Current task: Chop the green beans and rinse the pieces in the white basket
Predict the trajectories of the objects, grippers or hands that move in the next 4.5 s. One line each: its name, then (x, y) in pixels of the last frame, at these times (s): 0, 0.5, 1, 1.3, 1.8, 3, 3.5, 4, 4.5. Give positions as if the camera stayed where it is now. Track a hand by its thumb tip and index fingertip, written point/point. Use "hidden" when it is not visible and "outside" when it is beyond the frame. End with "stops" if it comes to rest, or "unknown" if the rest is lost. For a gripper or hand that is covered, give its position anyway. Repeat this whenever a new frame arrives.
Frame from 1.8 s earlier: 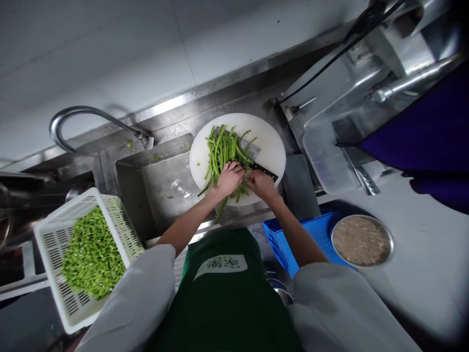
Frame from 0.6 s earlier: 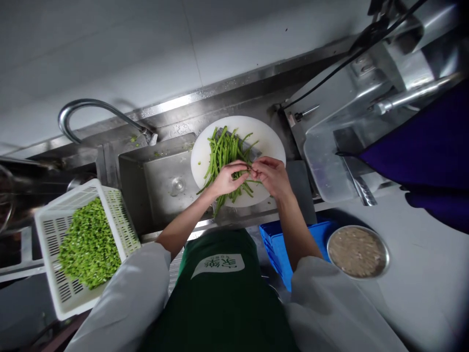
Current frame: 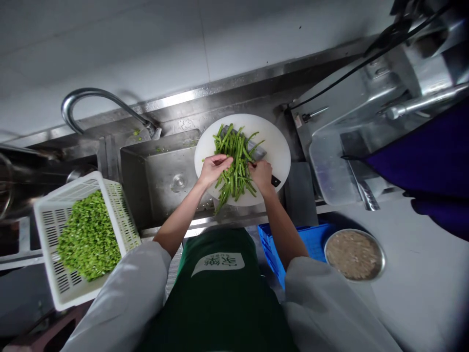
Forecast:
left hand: (235, 159)/(229, 162) (230, 152)/(221, 158) (230, 146)/(222, 154) (231, 150)/(219, 160) (220, 167)/(213, 169) (228, 176)/(229, 177) (221, 171)/(220, 167) (225, 175)/(225, 178) (222, 175)/(223, 176)
right hand: (248, 164)/(250, 169) (247, 161)/(247, 163) (230, 169)/(235, 170) (236, 185)/(239, 187) (232, 177)/(228, 179) (230, 170)/(230, 171) (222, 165)/(230, 170) (228, 163)/(230, 168) (229, 161)/(234, 168)

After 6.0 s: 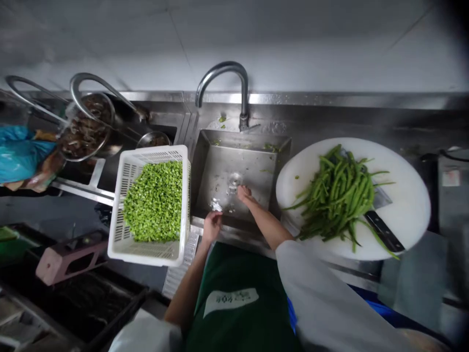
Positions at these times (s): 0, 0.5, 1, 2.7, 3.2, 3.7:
round metal drain cover: (234, 182) (234, 178) (233, 175) (282, 127) stops
metal drain strainer cup: hidden hidden hidden hidden (200, 124) (219, 134)
left hand: (220, 217)/(222, 215) (203, 229)/(208, 230) (211, 235)/(217, 233) (215, 228)/(221, 225) (213, 228)/(220, 225) (214, 223)/(220, 220)

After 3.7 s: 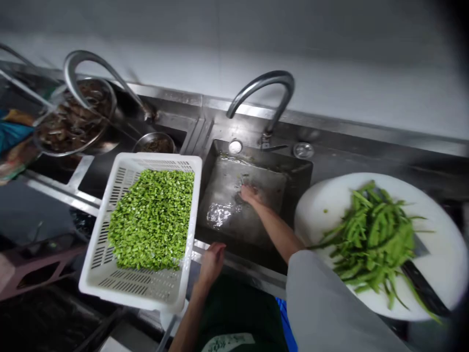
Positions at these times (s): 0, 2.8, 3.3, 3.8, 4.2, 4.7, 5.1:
bunch of green beans: (372, 240) (372, 240) (372, 240) (372, 240) (372, 240) (376, 232) (386, 229)
metal drain strainer cup: (235, 147) hidden (229, 125) stops
single green bean: hidden (321, 275) (321, 275) (340, 287) (369, 247) hidden hidden
single green bean: (421, 301) (414, 284) (421, 294) hidden hidden hidden hidden

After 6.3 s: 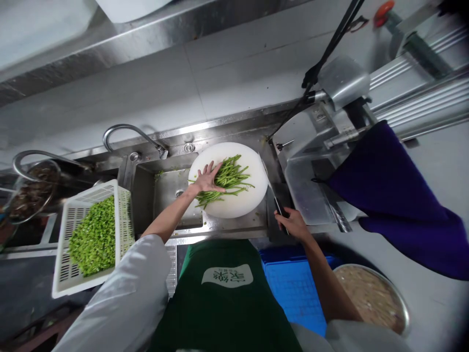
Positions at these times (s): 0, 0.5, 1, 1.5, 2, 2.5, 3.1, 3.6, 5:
cleaver with black handle: (270, 184) (264, 176) (254, 174) (256, 170) (247, 165) (243, 165) (241, 165) (238, 166) (233, 166)
left hand: (223, 190)/(220, 162) (227, 200)/(228, 173) (230, 196)/(227, 166) (234, 194)/(232, 168) (234, 192)/(230, 171) (233, 193)/(230, 172) (233, 193)/(230, 172) (234, 194)/(228, 168) (225, 195)/(224, 173)
right hand: (274, 215)/(274, 215) (269, 201)/(269, 202) (260, 197)/(261, 195) (264, 187)/(265, 188) (257, 184)/(258, 185) (253, 183)/(254, 184) (250, 184)/(252, 185) (246, 184)/(248, 185) (241, 185)/(243, 185)

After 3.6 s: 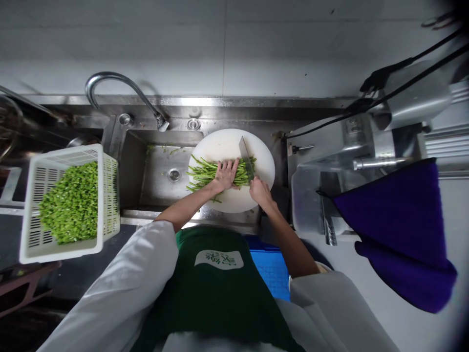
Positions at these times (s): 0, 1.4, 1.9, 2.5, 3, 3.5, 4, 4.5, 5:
cleaver with black handle: (246, 159) (241, 158) (239, 157) (236, 158) (237, 165) (237, 161) (231, 160) (231, 160) (234, 168)
left hand: (236, 188)/(236, 159) (226, 186)/(229, 163) (226, 186)/(228, 162) (226, 186)/(228, 161) (220, 187)/(224, 162) (221, 186)/(224, 163) (221, 185)/(224, 161) (212, 189)/(219, 162) (214, 187)/(218, 161)
right hand: (253, 181)/(253, 181) (248, 182)/(248, 182) (244, 180)/(245, 180) (241, 179)/(242, 179) (245, 191)/(247, 190) (243, 182)/(244, 183) (237, 182)/(239, 182) (237, 183)/(238, 182) (241, 194)/(242, 194)

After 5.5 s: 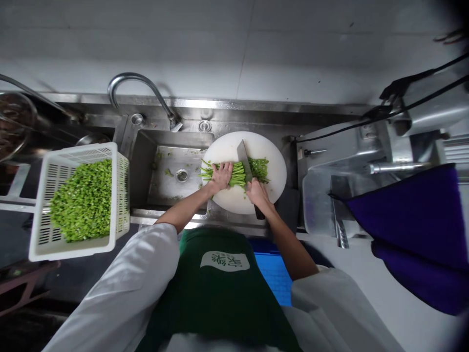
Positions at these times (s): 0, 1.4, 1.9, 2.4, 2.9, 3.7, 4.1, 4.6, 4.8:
cleaver with black handle: (245, 162) (238, 161) (239, 167) (235, 161) (235, 170) (231, 168) (228, 164) (227, 168) (227, 168)
left hand: (228, 187)/(233, 164) (228, 188)/(231, 162) (227, 188)/(227, 164) (227, 188)/(227, 163) (225, 188)/(224, 165) (223, 191)/(221, 165) (224, 189)/(222, 166) (223, 180)/(216, 165) (223, 178)/(219, 166)
right hand: (249, 185)/(250, 186) (243, 185)/(243, 183) (247, 193)/(248, 193) (240, 184)/(241, 183) (242, 195)/(243, 194) (239, 191)/(240, 191) (234, 184)/(235, 184) (235, 190)/(236, 190) (233, 190)/(235, 190)

